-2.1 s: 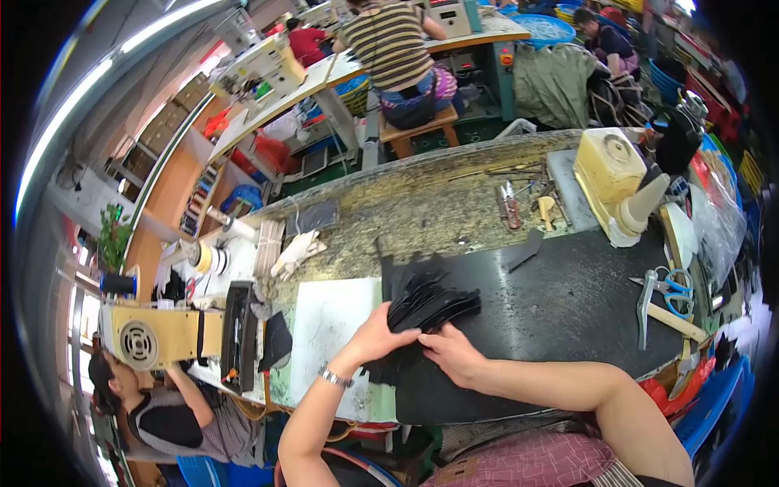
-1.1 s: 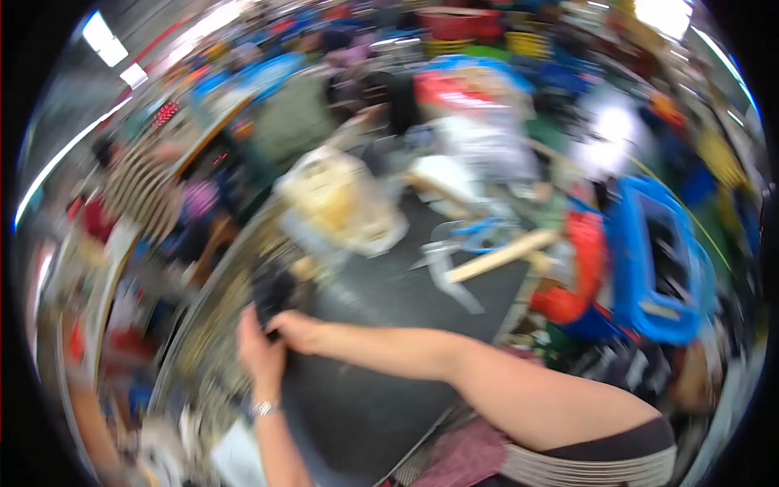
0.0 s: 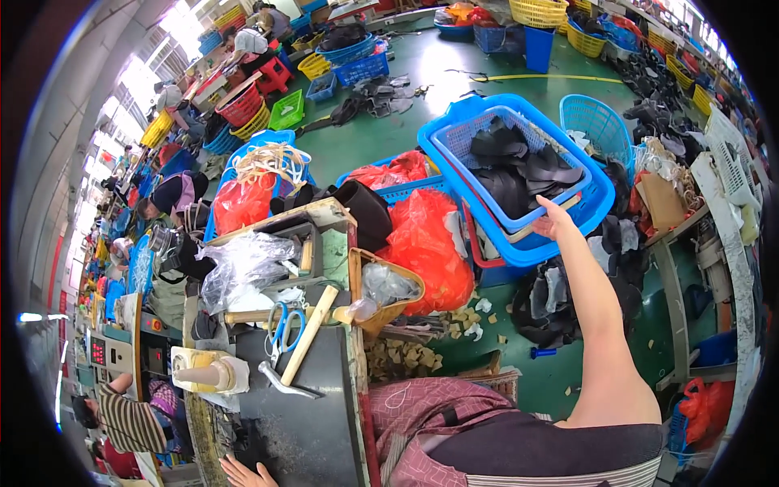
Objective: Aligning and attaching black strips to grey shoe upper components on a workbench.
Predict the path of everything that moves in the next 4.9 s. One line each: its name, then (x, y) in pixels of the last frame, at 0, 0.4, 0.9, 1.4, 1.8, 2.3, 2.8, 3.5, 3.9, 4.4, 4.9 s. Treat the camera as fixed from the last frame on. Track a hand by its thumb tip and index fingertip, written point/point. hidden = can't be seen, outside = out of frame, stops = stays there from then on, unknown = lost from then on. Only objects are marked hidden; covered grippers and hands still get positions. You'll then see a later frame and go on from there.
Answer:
light blue plastic basket: (511, 168) (530, 114) (231, 400) outside outside outside outside outside outside outside outside
stack of grey shoe uppers: hidden hidden (159, 460) outside outside outside outside outside outside outside outside
left hand: (258, 462)/(226, 455) (243, 479)/(209, 478) outside outside outside outside outside outside outside outside outside
right hand: (534, 196)/(537, 209) (584, 163)/(588, 169) (300, 386)/(295, 369) outside outside outside outside outside outside outside outside

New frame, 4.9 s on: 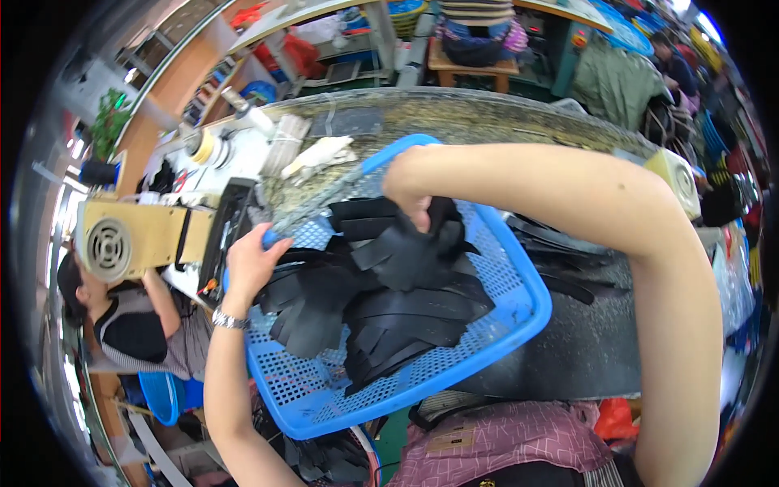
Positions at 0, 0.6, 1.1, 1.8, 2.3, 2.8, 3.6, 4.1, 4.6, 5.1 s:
bundle of black strips: (560, 250) (560, 250) (560, 250) (560, 250) (560, 250) (560, 250) (560, 250) (560, 250) (558, 229) (590, 252)
light blue plastic basket: (389, 290) (385, 276) (389, 272) (380, 270) (380, 270) (362, 269) (334, 154) (325, 158) (328, 174) (328, 174)
stack of grey shoe uppers: (310, 304) (310, 304) (310, 304) (319, 289) (341, 304) (294, 329) (407, 281) (425, 279) (457, 247) (470, 253)
left hand: (289, 242)/(270, 227) (266, 225)/(255, 220) (280, 225)/(262, 201) (335, 282)/(324, 243) (331, 320)/(336, 279) (275, 330)/(250, 312) (374, 311)/(376, 284) (428, 334)/(427, 293) (423, 263)/(418, 236) (440, 254)/(445, 239)
right hand: (430, 234)/(422, 203) (419, 216)/(387, 182) (438, 211)/(406, 175) (443, 207)/(413, 169) (438, 216)/(403, 174) (446, 164)/(435, 96) (396, 105)/(406, 91) (433, 199)/(419, 189) (576, 233)/(569, 213) (469, 287)/(461, 270)

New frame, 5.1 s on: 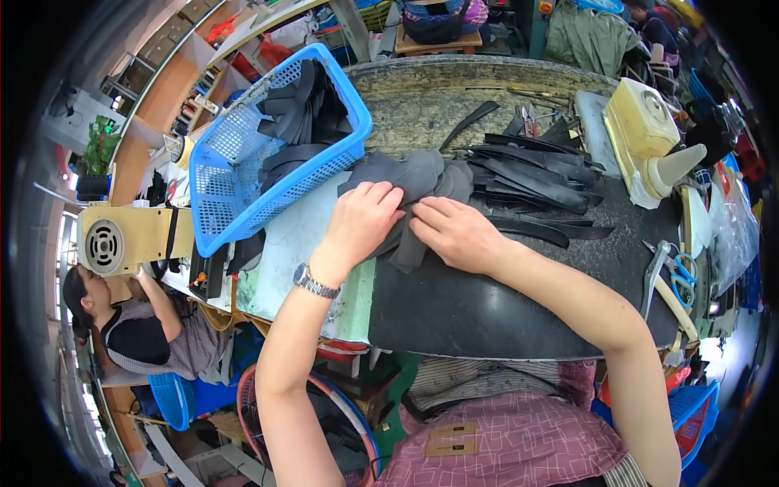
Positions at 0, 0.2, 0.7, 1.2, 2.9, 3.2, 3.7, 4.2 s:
stack of grey shoe uppers: (408, 195) (409, 194) (409, 190) (397, 199) (425, 225) (494, 310) (503, 282) (507, 286)
blue and white pen: hidden hidden hidden hidden hidden hidden (538, 341) (520, 350)
left hand: (396, 211)/(398, 195) (396, 203)/(396, 187) (402, 201)/(405, 184) (283, 177)/(286, 178) (409, 187)/(448, 151) (524, 286)/(558, 259) (485, 341)/(485, 317) (481, 341)/(478, 313)
right hand: (428, 240)/(417, 223) (432, 234)/(422, 218) (430, 227)/(423, 212) (411, 226)/(400, 197) (573, 101)/(574, 103) (639, 143)/(624, 159) (515, 356)/(519, 336) (503, 359)/(506, 345)

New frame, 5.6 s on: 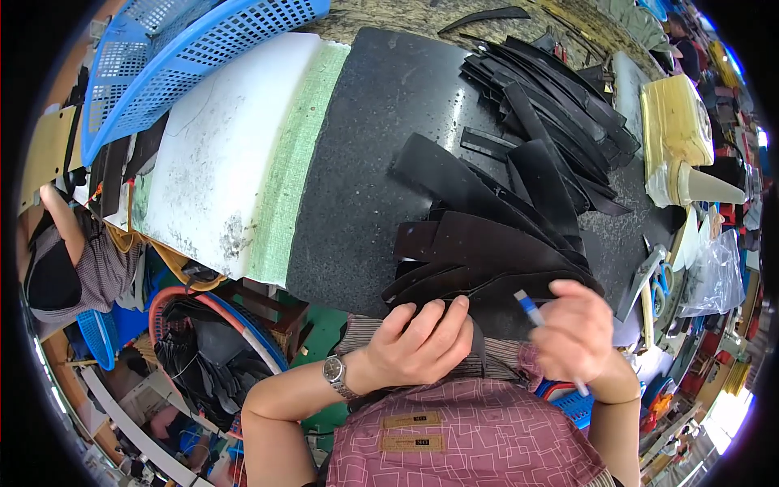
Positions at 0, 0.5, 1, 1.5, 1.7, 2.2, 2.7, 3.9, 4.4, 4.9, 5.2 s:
stack of grey shoe uppers: (493, 237) (495, 231) (500, 223) (484, 226) (472, 228) (470, 216) (488, 229) (371, 110) (387, 105) stops
blue and white pen: (550, 341) (576, 263) (558, 272) (540, 264) (488, 245) (557, 253) (572, 184) hidden hidden hidden hidden
grey shoe upper piece: hidden hidden hidden hidden hidden hidden hidden (381, 227) (489, 300) (489, 300) (483, 299)
black strip: hidden hidden hidden hidden hidden hidden hidden hidden (636, 222) (512, 307) (505, 302)
left hand: (454, 323)/(463, 318) (476, 308)/(501, 283) (490, 316)/(507, 300) (302, 237)/(296, 208) (177, 292)/(177, 260) (458, 280)/(540, 249) (398, 235)/(503, 201) (394, 262)/(409, 239) (471, 360)/(484, 337) (447, 349)/(468, 329) (452, 348)/(472, 331)
right hand: (523, 338)/(531, 329) (560, 292)/(556, 268) (526, 341)/(539, 307) (506, 342)/(520, 288) (484, 297)/(488, 271) (514, 294)/(547, 242) (539, 241)/(558, 208) (479, 115)/(483, 100) (589, 250)/(594, 234) (509, 312)/(511, 307) (501, 304)/(506, 300)

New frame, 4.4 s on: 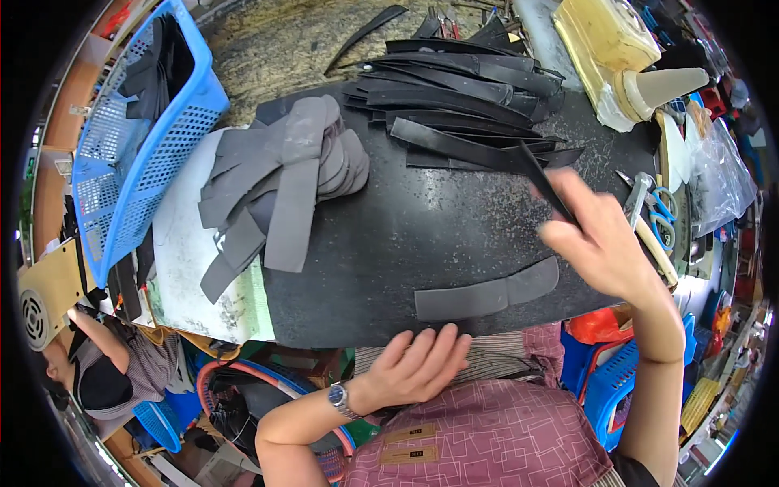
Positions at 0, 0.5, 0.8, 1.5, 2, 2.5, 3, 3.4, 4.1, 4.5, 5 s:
stack of grey shoe uppers: (282, 177) (282, 177) (282, 177) (282, 177) (282, 177) (283, 172) (286, 172) (305, 178) stops
grey shoe upper piece: (487, 295) (487, 295) (470, 299) (493, 295) (508, 290) stops
black strip: (544, 183) (463, 313) (466, 306) (493, 301) (504, 298) stops
black strip: hidden hidden hidden hidden hidden hidden hidden outside (494, 204) (473, 270) (484, 256)
small bunch of grey shoe uppers: hidden hidden hidden hidden hidden hidden (327, 137) (393, 69) (431, 55) stops
left hand: (465, 363)/(468, 339) (440, 358)/(454, 334) (444, 357)/(458, 336) (480, 347)/(506, 295) (351, 220)/(328, 181) (301, 205)/(298, 192) (336, 280)/(350, 260) (331, 166)/(332, 153) (478, 322)/(480, 275) (479, 341)/(470, 302) (489, 346)/(477, 286)
right hand: (538, 223)/(542, 201) (479, 311)/(484, 304) (472, 305)/(479, 297) (535, 295)/(558, 272) (493, 171)/(503, 152) (493, 143)/(488, 127) (331, 188)/(321, 178) outside (517, 209)/(517, 204) (495, 259)/(501, 257) (533, 241)/(532, 233)

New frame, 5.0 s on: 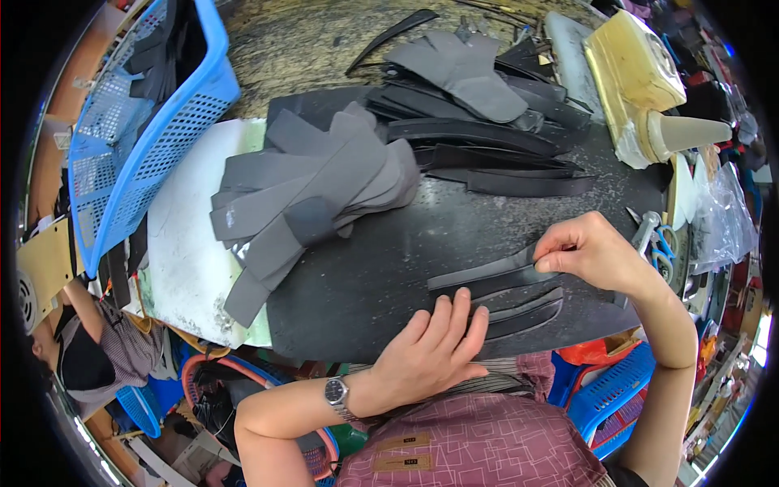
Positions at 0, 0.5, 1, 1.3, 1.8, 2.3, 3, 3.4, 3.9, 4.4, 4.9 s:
grey shoe upper piece: (517, 318) (517, 318) (517, 318) (517, 318) (517, 318) (517, 318) (517, 318) (517, 318) (539, 325) (501, 400) (465, 410)
black strip: (517, 323) (517, 323) (517, 323) (517, 323) (517, 323) (517, 323) (517, 323) (517, 323) (535, 331) (501, 402) (465, 413)
grey shoe upper piece: (489, 273) (527, 260) (505, 294) (505, 294) (505, 294) (505, 294) (505, 294) (505, 294) (532, 301) (502, 382) (472, 395)
black strip: (489, 284) (526, 268) (500, 298) (500, 298) (500, 298) (500, 298) (500, 298) (500, 298) (528, 307) (501, 384) (472, 400)
grey shoe upper piece: hidden hidden hidden (373, 228) (428, 359) (499, 274) (483, 268) (492, 264) (514, 261) (487, 354) (469, 376)
black strip: hidden hidden hidden hidden (516, 185) (490, 183) (477, 280) (491, 275) (513, 273) (491, 360) (469, 382)
black strip: hidden hidden hidden hidden hidden hidden (501, 185) (501, 185) (501, 185) (491, 186) (467, 273)
small bunch of grey shoe uppers: (460, 73) (460, 73) (477, 77) (318, 180) (323, 160) stops
left hand: (483, 367)/(477, 310) (489, 346)/(515, 270) (435, 68)/(472, 52) (359, 256)/(380, 205) (413, 375)/(423, 358) (496, 312)/(515, 284) (479, 359)/(474, 313) (485, 362)/(489, 292) (482, 360)/(494, 280) (456, 392)/(489, 372) (308, 237)/(326, 209)
right hand: (536, 269)/(536, 261) (548, 247)/(568, 227) (519, 117)/(529, 95) (522, 174)/(530, 147) (395, 234)/(379, 227) (540, 201)/(546, 183) (482, 277)/(484, 272) (533, 265)/(534, 259) (571, 240)/(591, 216) (528, 199)/(537, 182) (500, 287)/(509, 268)

